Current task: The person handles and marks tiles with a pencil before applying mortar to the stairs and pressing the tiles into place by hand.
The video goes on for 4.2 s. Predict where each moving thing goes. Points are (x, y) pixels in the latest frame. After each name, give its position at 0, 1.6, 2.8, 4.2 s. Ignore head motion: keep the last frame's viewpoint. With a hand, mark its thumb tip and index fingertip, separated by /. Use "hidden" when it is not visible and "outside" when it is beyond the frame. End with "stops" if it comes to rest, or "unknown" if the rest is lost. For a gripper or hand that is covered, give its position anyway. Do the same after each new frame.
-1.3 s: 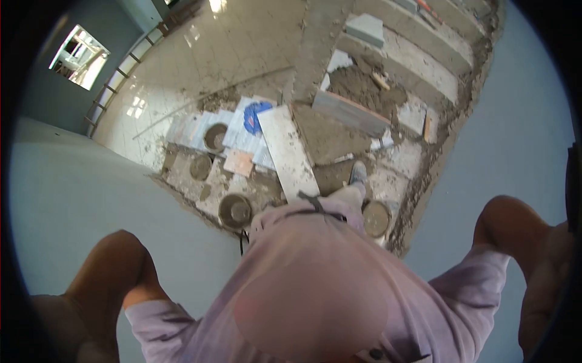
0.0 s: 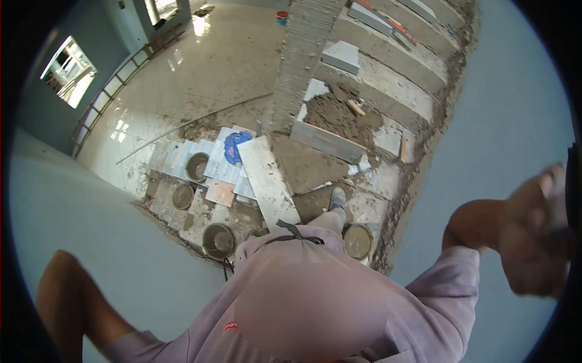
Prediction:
right hand: (510, 179)/(516, 124) (324, 228)/(324, 225) unknown

